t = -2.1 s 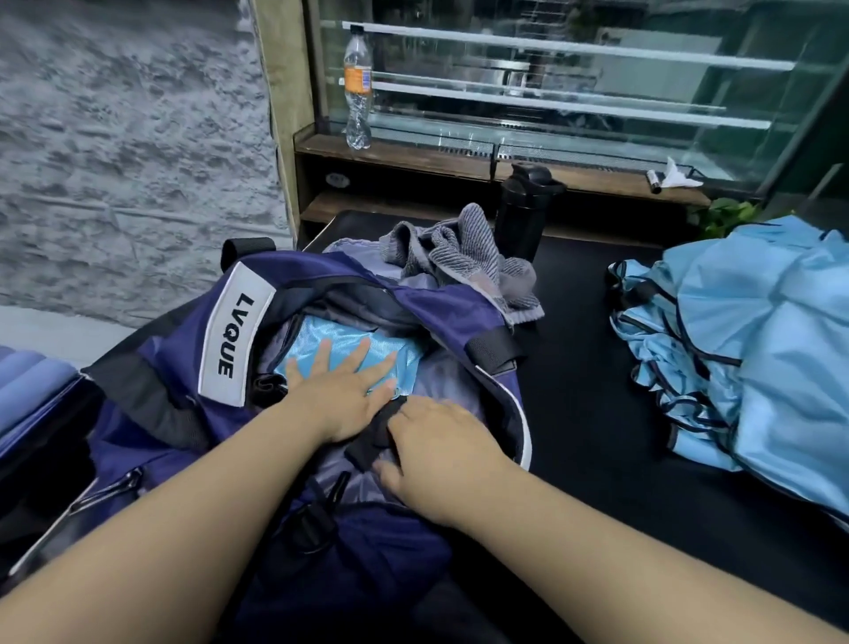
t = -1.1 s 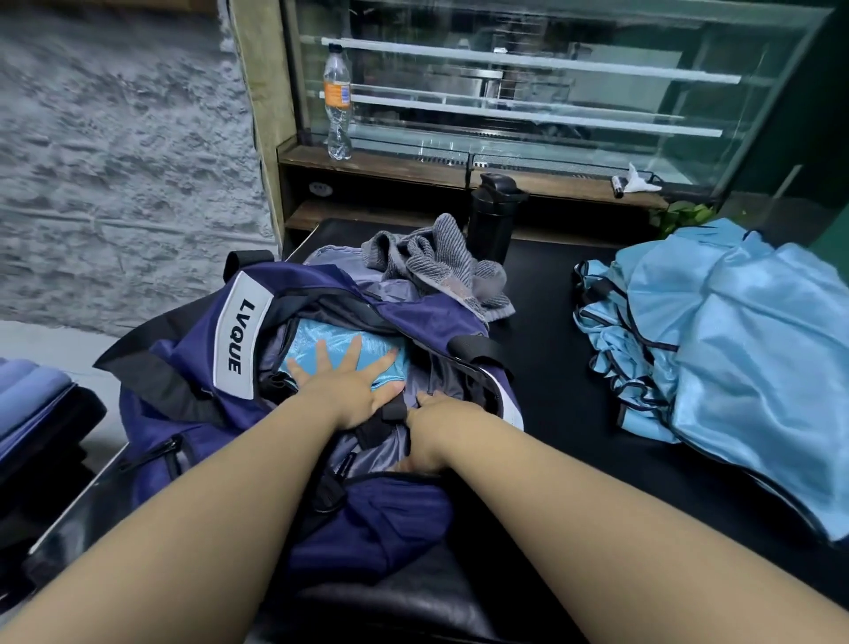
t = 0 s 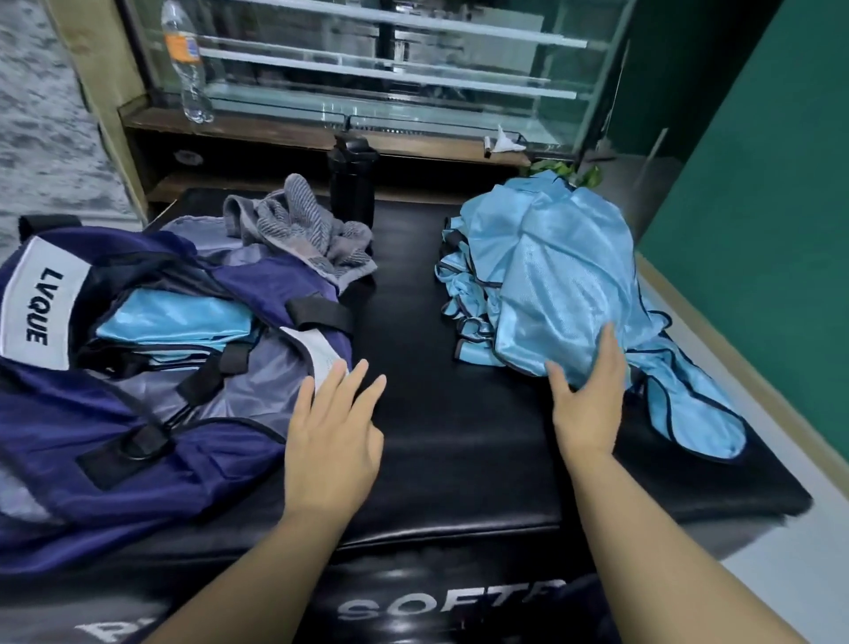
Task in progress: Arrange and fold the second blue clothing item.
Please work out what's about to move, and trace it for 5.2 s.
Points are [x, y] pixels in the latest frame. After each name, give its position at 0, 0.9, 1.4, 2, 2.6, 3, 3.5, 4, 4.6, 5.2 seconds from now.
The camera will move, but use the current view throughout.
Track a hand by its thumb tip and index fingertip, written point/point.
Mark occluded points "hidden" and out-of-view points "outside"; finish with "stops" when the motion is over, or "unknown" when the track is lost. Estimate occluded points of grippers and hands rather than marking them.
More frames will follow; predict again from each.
light blue sports bib with black trim: [564, 299] [586, 355] [554, 435] [469, 504] [474, 513] [467, 560] [491, 586] [497, 613] outside outside
left hand: [363, 428]/[373, 384] [393, 475]/[404, 423] [475, 519]/[464, 479] [325, 451]/[348, 464] [432, 516]/[372, 479] [464, 526]/[485, 531] [493, 568]/[521, 549] [529, 526]/[507, 575] outside/[643, 611] [588, 581]/outside
right hand: [556, 359]/[611, 322] [518, 424]/[504, 435] [514, 483]/[497, 455] [465, 524]/[463, 490] [536, 508]/[557, 476] [516, 516]/[499, 493] [577, 494]/[557, 481] [609, 565]/[570, 460] [561, 496]/[523, 542] [623, 515]/[608, 523]

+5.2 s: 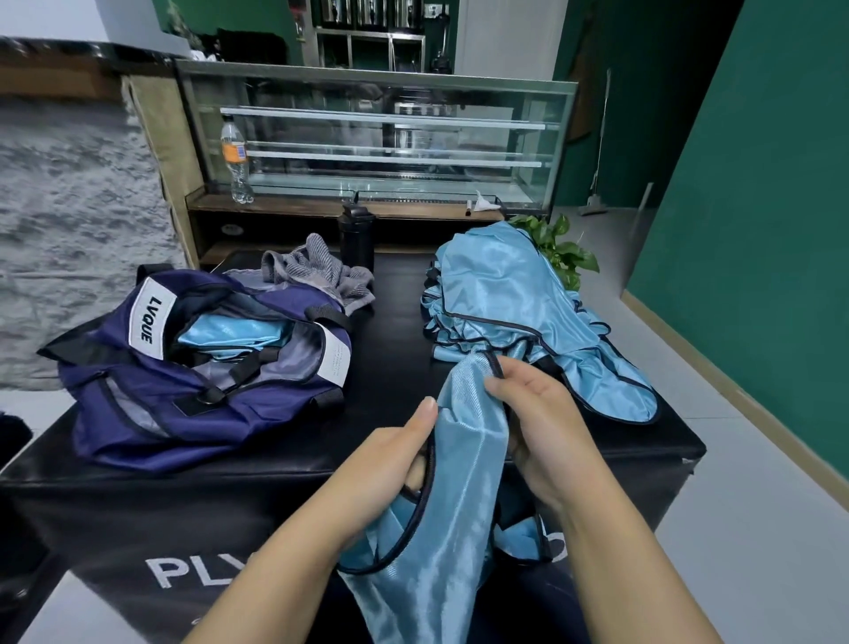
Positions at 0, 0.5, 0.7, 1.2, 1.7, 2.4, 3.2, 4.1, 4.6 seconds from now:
light blue sports bib with black trim: [444, 518] [432, 516] [431, 513] [426, 504] [420, 519] [444, 526] [421, 532] [426, 511] [435, 507]
left hand: [444, 394]/[425, 476] [428, 404]/[442, 391] [438, 411]/[441, 421] [412, 392]/[432, 387] [418, 391]/[377, 427] [431, 399]/[421, 408] [392, 392]/[400, 367] [383, 452]/[414, 351] [417, 390]/[439, 390]
right hand: [480, 383]/[462, 375] [445, 391]/[429, 394] [456, 388]/[435, 368] [471, 383]/[458, 361] [467, 382]/[465, 378] [516, 354]/[514, 346] [425, 409]/[430, 349] [459, 367]/[458, 425] [432, 412]/[430, 348]

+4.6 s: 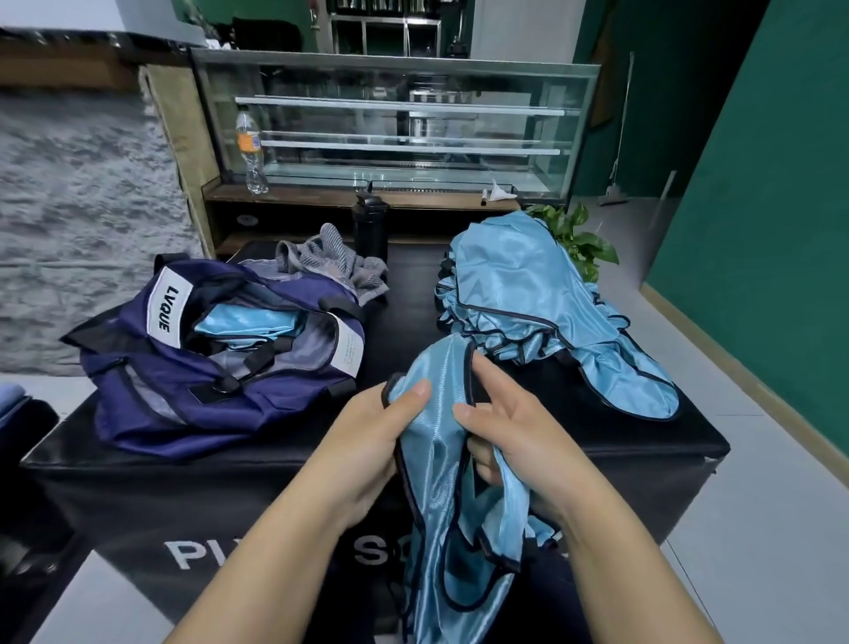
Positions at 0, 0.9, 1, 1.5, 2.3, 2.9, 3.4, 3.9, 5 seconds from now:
light blue sports bib with black trim: [448, 502] [409, 501] [414, 504] [423, 517] [449, 530] [424, 524] [419, 510] [404, 521] [465, 411]
left hand: [432, 382]/[454, 383] [351, 368]/[340, 336] [358, 367]/[359, 326] [383, 371]/[375, 389] [429, 397]/[428, 407] [443, 432]/[435, 444] [413, 416]/[420, 406] [432, 421]/[419, 404] [475, 209]/[421, 233]
right hand: [447, 405]/[445, 340] [432, 366]/[444, 321] [440, 363]/[433, 314] [442, 364]/[442, 377] [516, 343]/[508, 347] [453, 370]/[459, 361] [476, 369]/[467, 385] [427, 407]/[392, 407] [531, 202]/[524, 189]

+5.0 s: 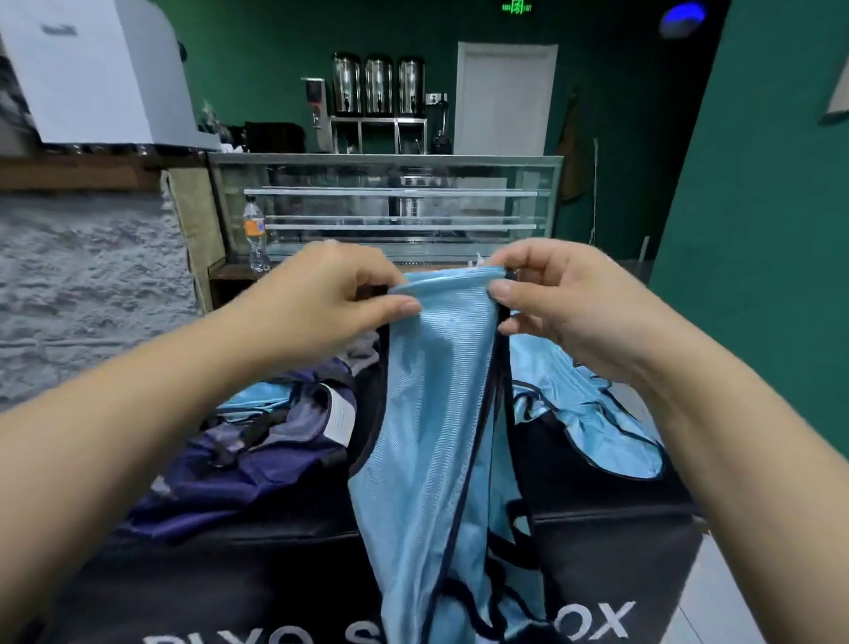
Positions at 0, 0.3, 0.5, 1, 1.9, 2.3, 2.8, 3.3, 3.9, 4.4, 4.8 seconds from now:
light blue sports bib with black trim: [438, 471] [420, 456] [425, 441] [435, 437] [451, 512] [419, 467] [412, 423] [409, 460] [409, 483] [408, 486] [415, 491]
left hand: [437, 300]/[397, 319] [432, 249]/[409, 274] [428, 237]/[395, 249] [445, 333]/[447, 339] [380, 424]/[372, 407] [353, 397]/[365, 373] [357, 374]/[370, 363] [362, 420]/[379, 398] [363, 421]/[378, 400] [369, 419]/[380, 397] [386, 413]/[378, 410]
right hand: [486, 291]/[477, 282] [489, 240]/[448, 244] [475, 224]/[461, 236] [442, 190]/[436, 214] [539, 203]/[536, 228] [483, 250]/[488, 267] [444, 275]/[447, 286] [435, 342]/[439, 348] [444, 408]/[464, 398] [447, 408]/[463, 412] [461, 416]/[473, 419]

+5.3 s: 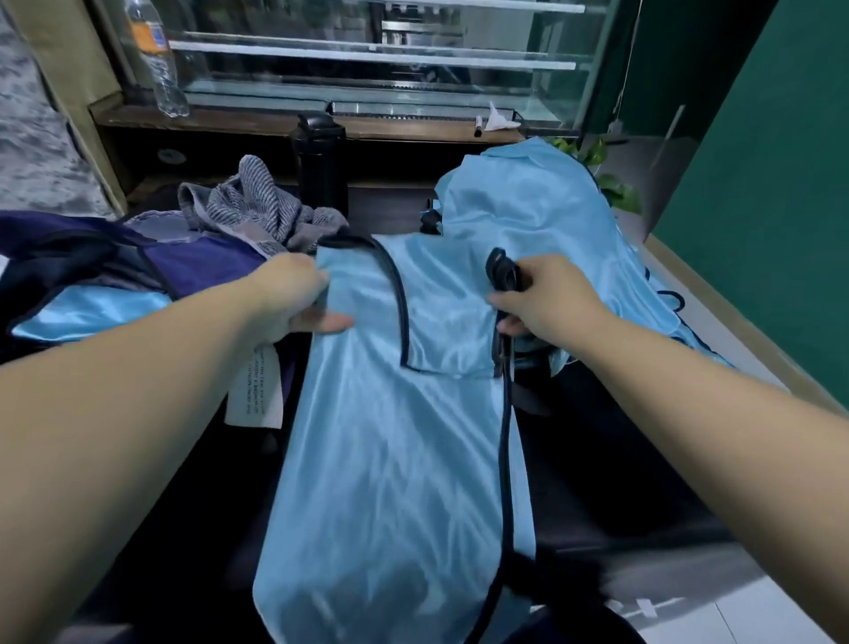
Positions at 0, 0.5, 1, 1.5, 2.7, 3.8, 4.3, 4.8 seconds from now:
light blue sports bib with black trim: [401, 438] [398, 504] [401, 513] [404, 504] [415, 545] [425, 501] [434, 485] [438, 461]
left hand: [325, 280]/[336, 281] [304, 418]/[342, 408] [277, 469]/[341, 481] [352, 385]/[358, 361] [259, 606]/[285, 614] [332, 514]/[371, 491] [356, 589]/[382, 507] [340, 482]/[363, 478]
right hand: [491, 297]/[503, 300] [512, 414]/[490, 391] [539, 478]/[499, 465] [473, 401]/[470, 376] outside/[554, 592] [440, 426]/[424, 385] [515, 575]/[463, 515] [502, 537]/[480, 496]

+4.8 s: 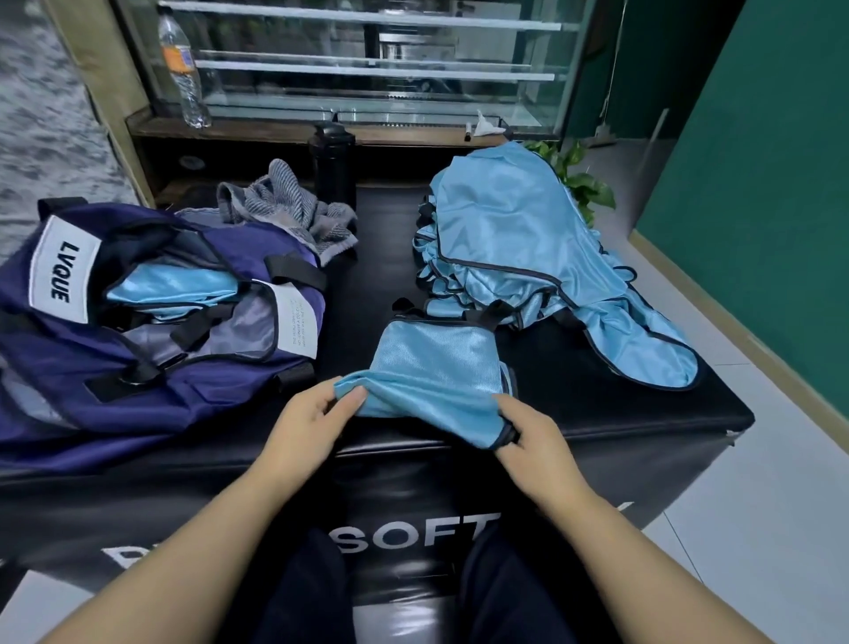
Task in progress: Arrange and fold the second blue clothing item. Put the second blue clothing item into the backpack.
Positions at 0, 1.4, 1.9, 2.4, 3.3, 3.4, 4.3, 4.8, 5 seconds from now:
light blue sports bib with black trim: [435, 378] [409, 410] [377, 466] [267, 373] [170, 258] [184, 269] [169, 283] stops
left hand: [364, 391]/[381, 387] [369, 398]/[357, 401] [338, 412]/[334, 391] [274, 373]/[261, 339] unknown
right hand: [484, 435]/[467, 405] [453, 395]/[472, 410] [359, 402]/[300, 339] [286, 343]/[285, 337] [209, 267]/[217, 268] [208, 273]/[208, 279] [254, 278]/[236, 245] [515, 321]/[539, 298] [528, 305]/[559, 288]

